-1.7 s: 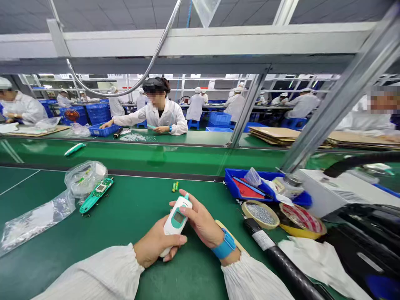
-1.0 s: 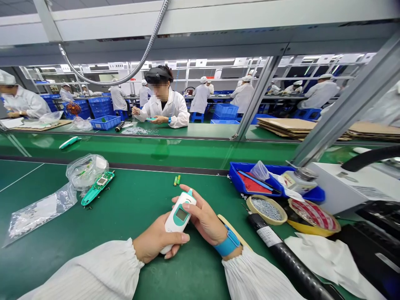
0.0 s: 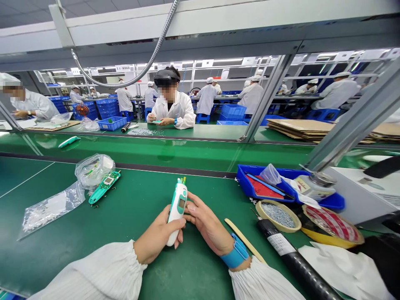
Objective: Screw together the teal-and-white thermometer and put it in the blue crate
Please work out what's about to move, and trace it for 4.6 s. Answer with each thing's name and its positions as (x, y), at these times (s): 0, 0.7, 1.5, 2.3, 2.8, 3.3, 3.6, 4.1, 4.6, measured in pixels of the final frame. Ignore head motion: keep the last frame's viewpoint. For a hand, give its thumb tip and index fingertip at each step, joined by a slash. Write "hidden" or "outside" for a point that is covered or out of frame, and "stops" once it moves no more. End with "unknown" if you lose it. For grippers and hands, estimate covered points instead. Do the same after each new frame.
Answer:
teal-and-white thermometer: (177, 210) (174, 213) (182, 208) (180, 210) (190, 223) (206, 223) (196, 220) (198, 220) (189, 214)
black electric screwdriver: (295, 263) (295, 263) (295, 263) (295, 263) (295, 263) hidden (393, 209) (399, 209) (382, 259)
left hand: (187, 217)/(185, 214) (178, 206)/(187, 222) (192, 228)/(189, 216) (189, 227)/(182, 212) (198, 231)/(193, 221) (220, 232)/(219, 224) (210, 226)/(209, 223) (212, 222)/(210, 223) (210, 220)/(205, 217)
right hand: (188, 203)/(181, 191) (183, 205)/(174, 194) (176, 222)/(173, 208) (182, 247)/(184, 216) (338, 293)/(297, 279) outside (341, 188)/(354, 192) (346, 190)/(353, 194) (344, 228)/(322, 219)

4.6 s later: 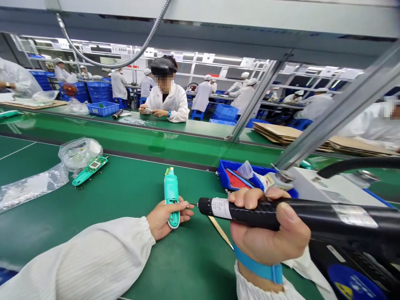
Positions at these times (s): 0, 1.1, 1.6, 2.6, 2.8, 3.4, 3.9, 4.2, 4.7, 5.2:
black electric screwdriver: (297, 218) (269, 211) (267, 212) (285, 213) (289, 217) (289, 223) (266, 219) (259, 218) (256, 219) (255, 221)
left hand: (189, 203)/(184, 201) (186, 201)/(180, 199) (187, 203)/(182, 200) (188, 205)/(183, 202) (190, 206)/(184, 202) (175, 183)/(186, 199) (176, 184)/(186, 202) stops
right hand: (283, 203)/(272, 198) (261, 200)/(253, 197) (260, 202)/(252, 198) (268, 206)/(260, 201) (268, 205)/(260, 202) (271, 211)/(261, 203) (248, 211)/(243, 202) (237, 210)/(234, 201) (229, 212)/(229, 201) (224, 211)/(225, 202)

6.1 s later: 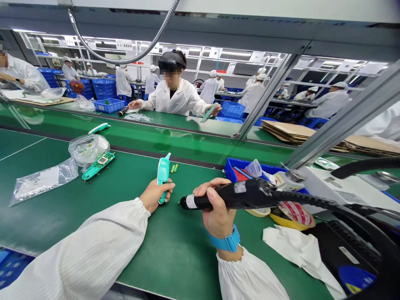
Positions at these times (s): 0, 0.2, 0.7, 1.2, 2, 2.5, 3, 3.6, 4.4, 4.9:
teal-and-white thermometer: (163, 178) (165, 180) (169, 188) (171, 189) (168, 186) (167, 186) (167, 186) (154, 176) (153, 173) (155, 172)
black electric screwdriver: (228, 197) (251, 202) (273, 210) (271, 210) (252, 213) (248, 215) (258, 228) (266, 239) stops
pair of green batteries: (174, 167) (174, 167) (174, 167) (174, 167) (174, 167) (174, 167) (174, 167) (174, 167) (176, 181) (162, 185)
left hand: (176, 184)/(171, 182) (178, 188)/(173, 185) (183, 198)/(180, 192) (184, 192)/(182, 193) (179, 188)/(177, 190) (179, 187)/(176, 189) (179, 188)/(176, 190) (161, 168)/(163, 177) (150, 163)/(161, 170) (152, 164)/(163, 171)
right hand: (210, 189)/(214, 184) (227, 192)/(228, 186) (253, 200)/(247, 191) (252, 199)/(246, 192) (233, 204)/(227, 195) (221, 210)/(218, 202) unknown

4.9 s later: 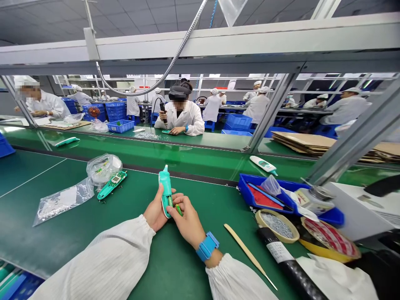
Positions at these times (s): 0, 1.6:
teal-and-white thermometer: (166, 192) (163, 173)
left hand: (163, 184)/(174, 190) (169, 183)/(166, 178)

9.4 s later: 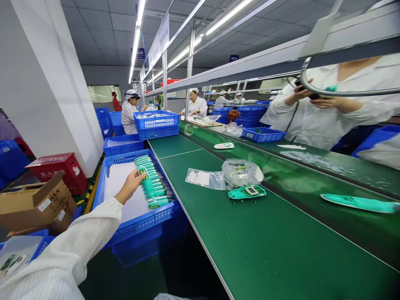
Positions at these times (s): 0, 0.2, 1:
teal-and-white thermometer: (146, 183) (213, 196) outside
left hand: (148, 174)/(148, 174) (211, 189)/(210, 181) unknown

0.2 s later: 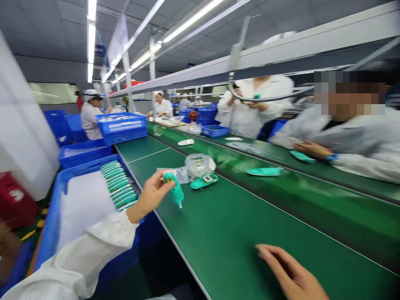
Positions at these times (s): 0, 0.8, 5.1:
teal-and-white thermometer: (174, 188) outside hidden
left hand: (171, 182)/(171, 175) outside/(353, 287) (329, 264)/(312, 242)
right hand: (264, 253)/(257, 251) (371, 285)/(344, 274) unknown

